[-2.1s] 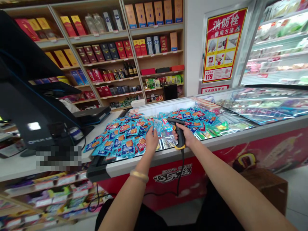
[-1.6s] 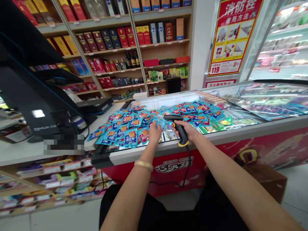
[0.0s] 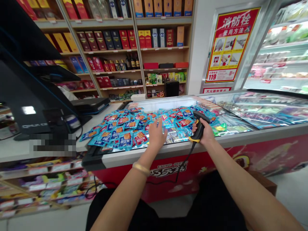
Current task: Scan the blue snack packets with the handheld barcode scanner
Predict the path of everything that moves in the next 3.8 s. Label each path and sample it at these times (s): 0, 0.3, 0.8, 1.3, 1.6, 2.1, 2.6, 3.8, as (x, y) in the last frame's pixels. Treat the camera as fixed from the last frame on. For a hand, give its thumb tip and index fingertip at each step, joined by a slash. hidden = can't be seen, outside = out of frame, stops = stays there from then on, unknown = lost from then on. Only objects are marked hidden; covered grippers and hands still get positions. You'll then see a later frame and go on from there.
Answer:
black and yellow barcode scanner: (200, 126) (176, 130) (166, 135) (166, 135) (166, 135) (166, 135) (166, 136) (166, 138)
blue snack packet: (140, 139) hidden hidden hidden hidden (136, 130) hidden (145, 127)
left hand: (165, 130)/(162, 119) (150, 136)/(139, 126) (148, 139)/(145, 129) (152, 138)/(144, 129) (151, 138)/(149, 134) (138, 133)/(139, 126) unknown
right hand: (199, 118)/(197, 121) (172, 121)/(172, 126) (161, 127)/(161, 131) (160, 126)/(160, 132) (160, 126)/(160, 132) (161, 126)/(160, 132) (161, 127)/(160, 132) (159, 130)/(159, 134)

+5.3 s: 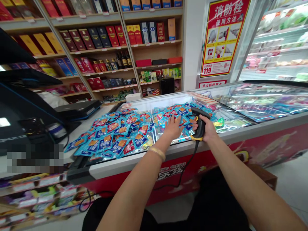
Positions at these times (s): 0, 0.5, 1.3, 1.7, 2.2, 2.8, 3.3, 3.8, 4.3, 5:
black and yellow barcode scanner: (201, 123) (182, 129) (165, 136) (164, 137) (163, 139) (168, 135) (190, 122) (197, 119) (180, 126) (171, 133)
blue snack packet: (140, 139) (138, 136) (135, 131) (134, 128) (139, 128) (140, 126) (172, 121) (174, 115) hidden hidden
blue snack packet: hidden hidden hidden hidden hidden hidden (143, 130) (143, 130) (140, 125) (143, 124)
left hand: (183, 127)/(179, 117) (153, 133)/(147, 121) (130, 131)/(135, 137) (134, 132)/(133, 131) (138, 134)/(135, 131) (140, 132)/(141, 127) (181, 129)/(175, 119) (185, 125)/(179, 113) (150, 132)/(144, 122) (141, 126)/(142, 123)
right hand: (198, 116)/(197, 119) (178, 120)/(177, 123) (159, 128)/(158, 133) (158, 129)/(157, 134) (156, 131)/(156, 136) (163, 126)/(163, 130) (186, 115)/(186, 118) (193, 111)/(193, 114) (176, 118)/(175, 122) (166, 125)/(165, 129)

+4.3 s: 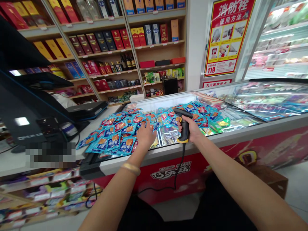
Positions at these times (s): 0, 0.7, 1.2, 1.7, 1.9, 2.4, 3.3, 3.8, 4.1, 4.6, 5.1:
black and yellow barcode scanner: (185, 124) (176, 131) (175, 134) (175, 134) (175, 134) (180, 129) (200, 118) (176, 130) (176, 131) (176, 132) (174, 134)
blue snack packet: (146, 124) (148, 123) (153, 122) (154, 123) (155, 123) (163, 119) (172, 116) hidden hidden hidden hidden
left hand: (155, 131)/(149, 121) (146, 125)/(148, 122) (151, 126)/(152, 124) (152, 127)/(153, 123) (152, 127)/(153, 123) (160, 124)/(159, 119) (171, 123)/(168, 114) (154, 135)/(157, 128) (146, 127)/(148, 123) (147, 126)/(146, 128) (157, 130)/(151, 125)
right hand: (181, 117)/(180, 120) (171, 124)/(170, 128) (168, 127)/(168, 131) (168, 126)/(168, 131) (168, 126)/(168, 131) (175, 120)/(174, 124) (197, 110)/(196, 113) (171, 122)/(170, 125) (170, 123)/(170, 127) (169, 125)/(168, 129) (167, 126)/(167, 131)

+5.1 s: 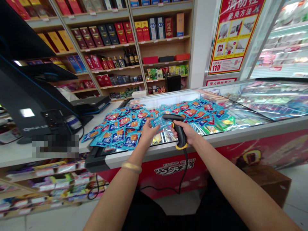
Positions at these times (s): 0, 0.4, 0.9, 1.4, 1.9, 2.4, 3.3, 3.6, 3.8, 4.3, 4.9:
black and yellow barcode scanner: (180, 130) (179, 130) (179, 130) (197, 119) (213, 118) (202, 121) (178, 127) (179, 127) (179, 127) (179, 128) (178, 131)
blue snack packet: (157, 122) (154, 121) (155, 121) (172, 113) (197, 108) (190, 109) hidden hidden hidden hidden hidden
blue snack packet: hidden hidden hidden hidden hidden hidden hidden (139, 121) (140, 121) (135, 115) (152, 119)
left hand: (161, 125)/(155, 120) (158, 124)/(153, 123) (157, 125)/(153, 123) (171, 118)/(171, 116) (199, 120)/(197, 113) (173, 124)/(170, 113) (154, 133)/(142, 120) (156, 128)/(145, 117) (155, 128)/(144, 118) (137, 121)/(135, 109) (150, 124)/(147, 118)
right hand: (172, 122)/(172, 126) (172, 122)/(172, 127) (171, 122)/(172, 127) (193, 111)/(192, 114) (210, 109)/(208, 112) (198, 112)/(197, 115) (174, 119)/(173, 123) (174, 119)/(173, 123) (174, 119)/(173, 123) (174, 119)/(173, 123) (171, 122)/(170, 126)

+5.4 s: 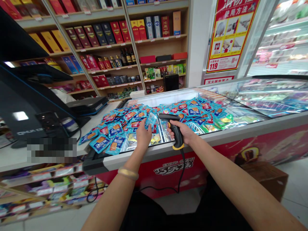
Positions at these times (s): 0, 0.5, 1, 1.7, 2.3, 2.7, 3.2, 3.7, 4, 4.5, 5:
black and yellow barcode scanner: (176, 130) (195, 120) (209, 115) (183, 125) (180, 128) (179, 130) (179, 131) (188, 124) (206, 115) (211, 115) (183, 123)
blue snack packet: (152, 121) (171, 110) (187, 107) hidden hidden hidden hidden hidden hidden hidden hidden
blue snack packet: hidden (144, 126) (144, 126) (145, 127) (143, 121) (149, 121) (150, 120) (169, 115) (186, 108) (184, 108) hidden
left hand: (149, 125)/(146, 118) (170, 114)/(170, 107) (191, 113)/(191, 107) (151, 129)/(143, 119) (139, 120)/(145, 125) (144, 122)/(144, 131) (145, 122)/(145, 131) (164, 117)/(166, 111) (188, 109)/(187, 104) (189, 113)/(188, 105) (152, 133)/(154, 119)
right hand: (169, 122)/(169, 126) (190, 111)/(190, 114) (207, 108)/(206, 111) (180, 115)/(179, 119) (174, 119)/(173, 124) (171, 122)/(171, 127) (171, 123)/(172, 128) (183, 115)/(182, 119) (203, 107)/(202, 110) (209, 106)/(207, 110) (179, 114)/(179, 118)

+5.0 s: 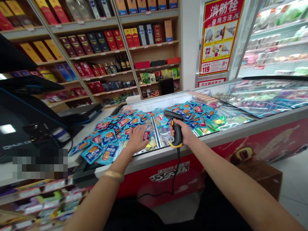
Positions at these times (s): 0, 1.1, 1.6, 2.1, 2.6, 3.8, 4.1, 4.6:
black and yellow barcode scanner: (177, 128) (172, 136) (171, 139) (173, 135) (192, 125) (171, 133) stops
blue snack packet: (146, 135) (138, 130) (136, 130) (143, 128) (173, 122) hidden hidden hidden
blue snack packet: (109, 154) (109, 154) (109, 154) (109, 154) (109, 154) (114, 149) (119, 144) (131, 131)
left hand: (147, 140)/(148, 125) (135, 127)/(143, 126) (132, 127)/(140, 126) (143, 127)/(144, 123) (178, 129)/(177, 120) (121, 150)/(110, 142) (126, 145)/(119, 135) (138, 131)/(134, 122)
right hand: (172, 119)/(172, 123) (164, 128)/(164, 133) (161, 132)/(163, 137) (165, 127)/(165, 132) (188, 116)/(186, 120) (165, 124)/(165, 128) (166, 124)/(165, 128) (164, 125)/(163, 130)

